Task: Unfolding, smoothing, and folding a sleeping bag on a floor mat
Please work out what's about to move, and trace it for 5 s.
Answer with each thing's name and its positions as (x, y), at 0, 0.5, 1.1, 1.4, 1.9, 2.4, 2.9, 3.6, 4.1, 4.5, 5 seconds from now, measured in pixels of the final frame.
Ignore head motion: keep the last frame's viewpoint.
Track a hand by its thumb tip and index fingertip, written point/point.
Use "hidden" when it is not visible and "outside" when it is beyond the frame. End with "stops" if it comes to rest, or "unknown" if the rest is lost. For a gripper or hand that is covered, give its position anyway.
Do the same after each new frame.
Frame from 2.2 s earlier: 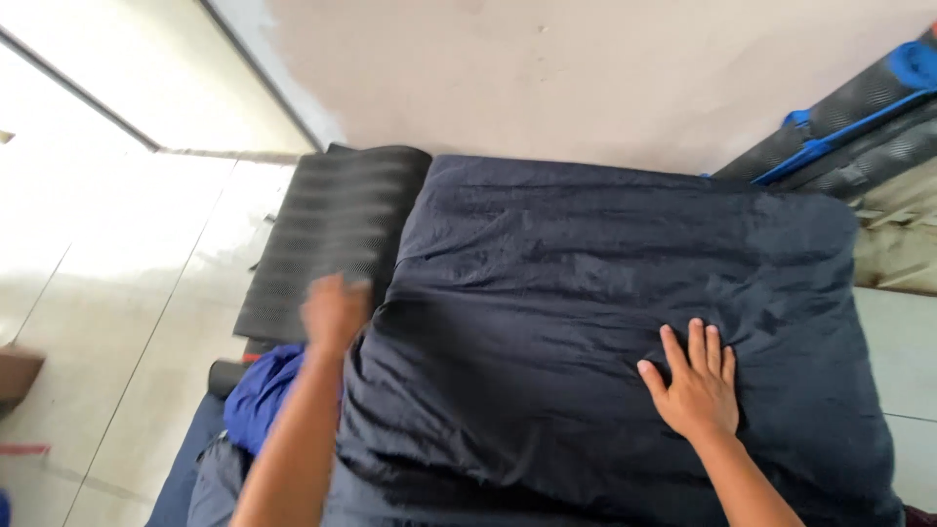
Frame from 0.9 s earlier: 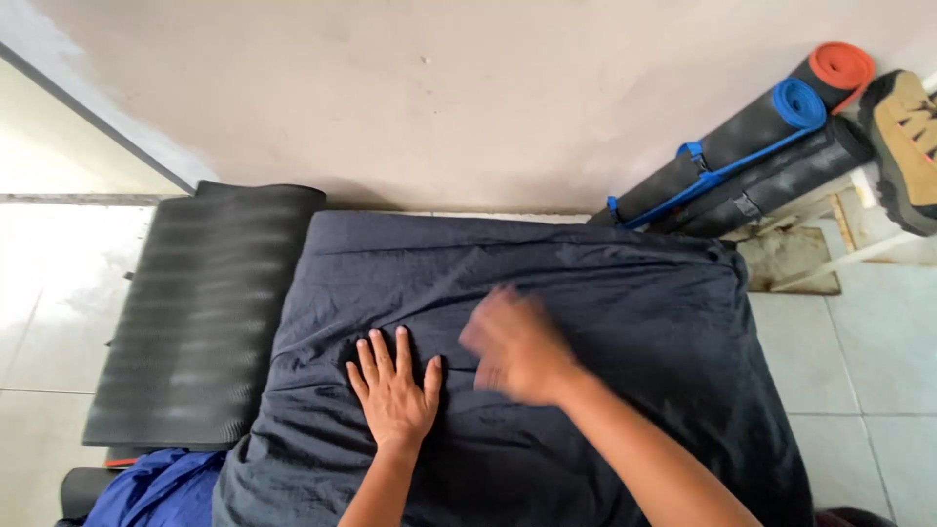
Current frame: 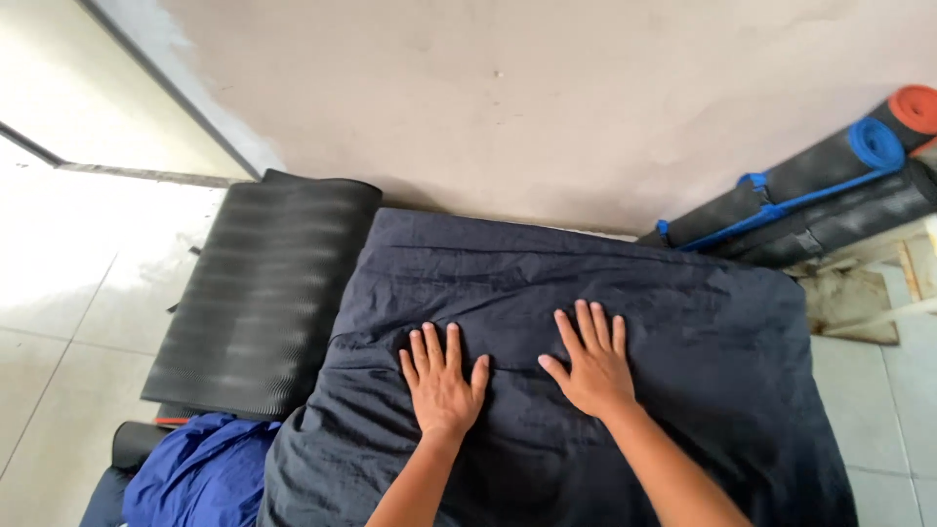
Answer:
dark navy sleeping bag: (564, 373) (564, 380) (569, 395) (572, 430) (593, 517) outside outside (630, 487) (593, 449) (622, 506) (584, 487)
left hand: (486, 362)/(448, 327) (463, 335)/(453, 293) outside/(289, 512) outside outside outside/(259, 503) (303, 485)/(306, 401) (332, 479)/(302, 456) (295, 477)/(293, 483) (310, 478)/(296, 450) (497, 514)/(467, 451)
right hand: (551, 350)/(569, 306) (550, 361)/(568, 317) (561, 361)/(584, 317) outside outside outside outside outside unknown

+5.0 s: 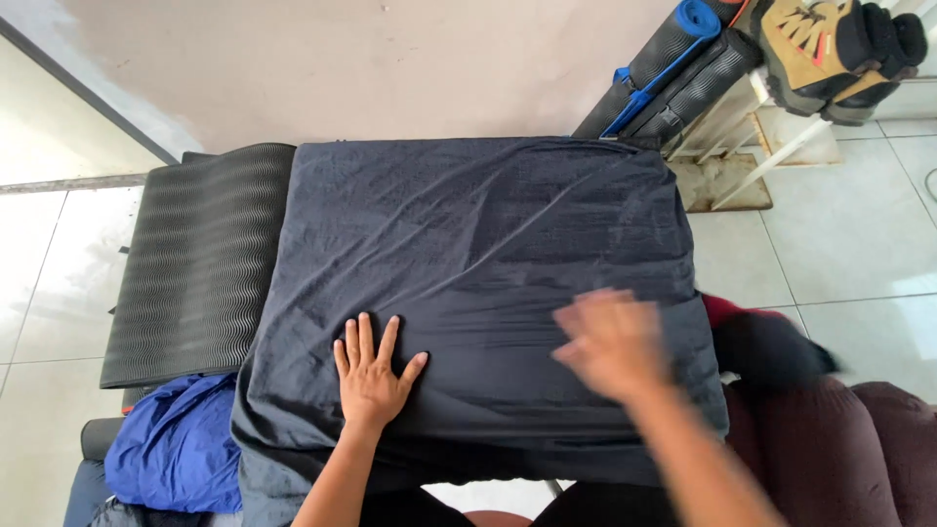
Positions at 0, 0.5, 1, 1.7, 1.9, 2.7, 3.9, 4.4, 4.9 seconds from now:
dark navy sleeping bag: (483, 315) (478, 311) (489, 295) (478, 274) (491, 278) (476, 311) (455, 292) (468, 338) (458, 354)
left hand: (423, 358)/(390, 319) (511, 336)/(492, 297) (246, 277)/(225, 296) (385, 219)/(371, 203) (309, 228)/(276, 230) (358, 443)/(357, 436) (50, 322)/(50, 318) (219, 372)/(203, 353) (404, 263)/(403, 254)
right hand: (572, 348)/(577, 318) (574, 313)/(591, 280) (580, 318)/(593, 293) (572, 318)/(584, 293) (572, 320)/(584, 293) (550, 339)/(566, 309) (709, 391)/(712, 349) (537, 469)/(522, 442) (565, 491)/(563, 488)

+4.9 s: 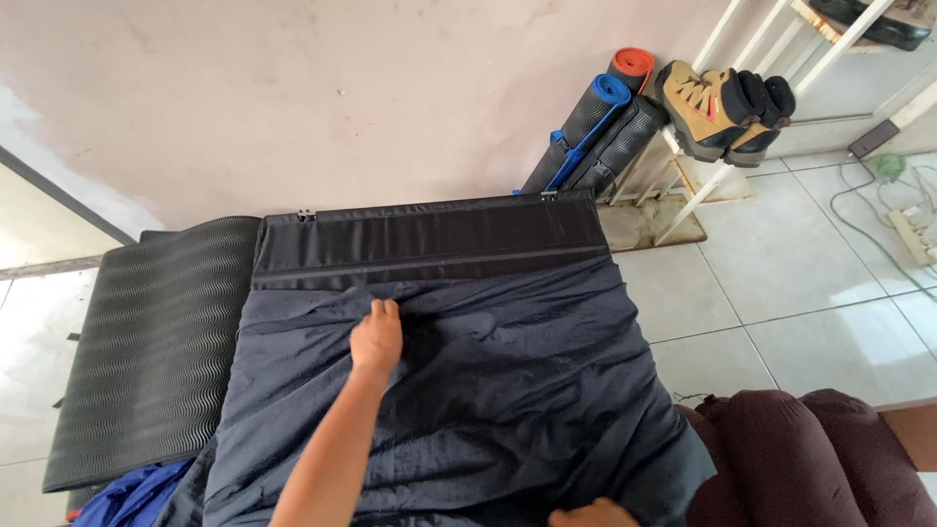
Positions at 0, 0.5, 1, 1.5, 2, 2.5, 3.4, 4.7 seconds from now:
dark navy sleeping bag: (447, 403) (447, 378) (448, 384) (450, 384) (448, 367) (454, 367) (448, 384) (453, 381)
left hand: (388, 320)/(386, 312) (314, 283)/(268, 259) (423, 443)/(387, 387) (431, 435)/(383, 383) (431, 438)/(382, 388) (432, 444)/(385, 389) (422, 434)/(376, 383) (344, 477)/(365, 450)
right hand: outside/(562, 525) (533, 495)/(514, 477) (417, 475)/(410, 422) (550, 304)/(564, 286) (515, 283)/(524, 263) (408, 361)/(396, 320) (653, 363)/(696, 361) (771, 480)/(759, 449)

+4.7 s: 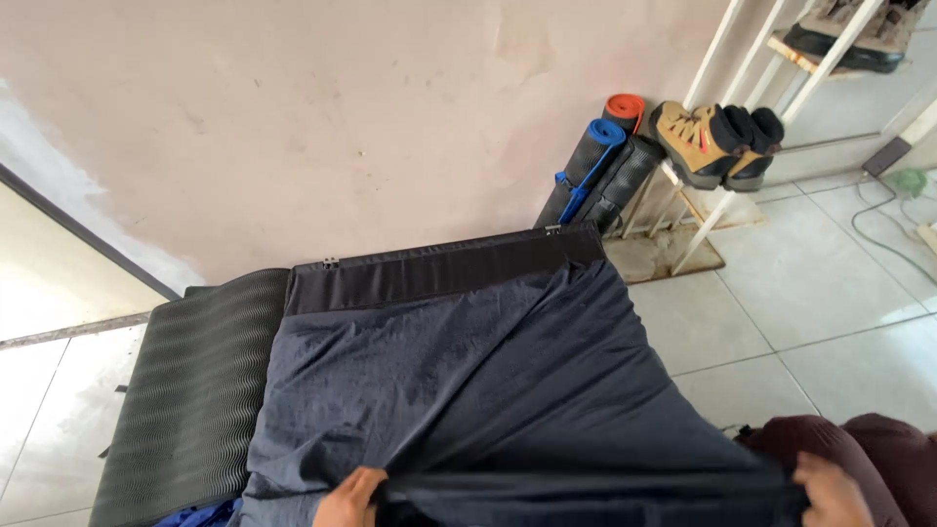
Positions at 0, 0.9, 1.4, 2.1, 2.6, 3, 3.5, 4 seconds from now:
dark navy sleeping bag: (468, 410) (483, 437) (471, 429) (459, 428) (461, 430) (463, 419) (468, 418) (486, 421)
right hand: (805, 508)/(789, 474) (611, 503)/(610, 511) (594, 433)/(593, 413) (689, 482)/(702, 453) (545, 339)/(557, 324) (483, 366)/(481, 338) (675, 394)/(673, 408) (803, 404)/(773, 398)

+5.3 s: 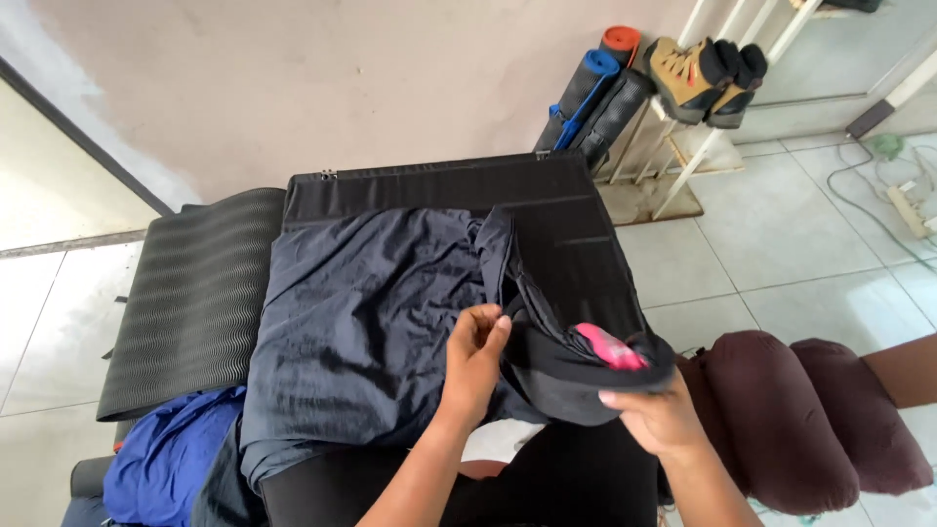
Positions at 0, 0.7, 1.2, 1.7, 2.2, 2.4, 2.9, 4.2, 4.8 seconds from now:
dark navy sleeping bag: (417, 337) (407, 351) (413, 351) (422, 352) (417, 352) (403, 356) (413, 343) (406, 354) (411, 353)
left hand: (509, 328)/(510, 318) (549, 367)/(540, 330) (527, 400)/(538, 356) (500, 366)/(507, 354) (501, 374)/(510, 370) (478, 352)/(481, 333) (527, 368)/(536, 369) (539, 375)/(538, 374) (547, 384)/(546, 383)
right hand: (606, 406)/(609, 359) (563, 402)/(570, 370) (653, 346)/(649, 354) (701, 340)/(712, 339) (585, 396)/(579, 381) (600, 410)/(586, 395) (628, 372)/(628, 354) (577, 379)/(586, 348) (582, 373)/(597, 357)

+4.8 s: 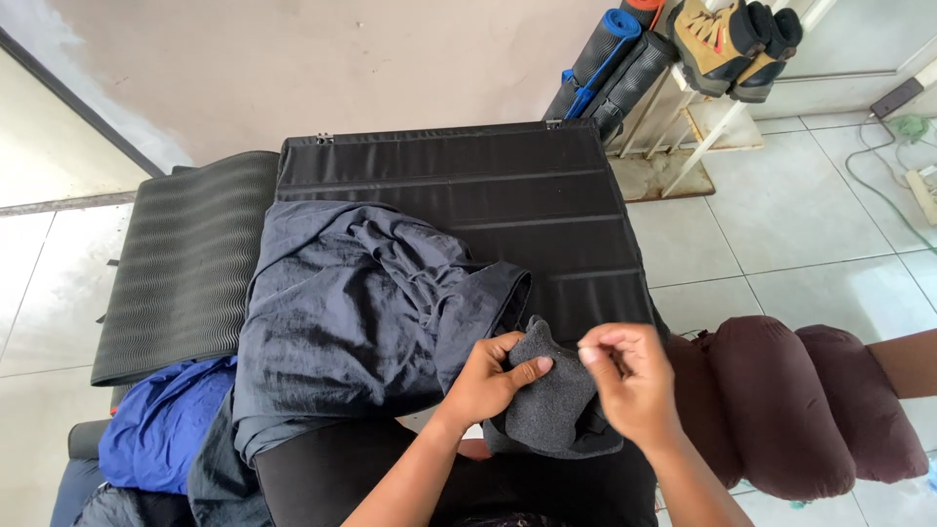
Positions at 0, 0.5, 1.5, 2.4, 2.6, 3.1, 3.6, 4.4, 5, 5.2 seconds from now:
dark navy sleeping bag: (403, 329) (400, 328) (399, 333) (415, 298) (420, 286) (428, 296) (430, 297) (423, 290) (418, 296) (414, 295)
left hand: (546, 366)/(545, 365) (544, 368)/(543, 367) (544, 372)/(547, 368) (444, 295)/(430, 284) (436, 335)/(414, 304) (358, 293)/(354, 297) (366, 290)/(357, 276) (507, 285)/(511, 298) (509, 300)/(500, 301) (490, 286)/(481, 287)
right hand: (585, 357)/(601, 341) (609, 363)/(627, 343) (597, 355)/(618, 335) (647, 179)/(672, 168) (584, 202)/(596, 195) (554, 323)/(551, 315) (522, 320)/(535, 284) (519, 305)/(530, 305) (534, 310)/(533, 294) (543, 315)/(544, 301)

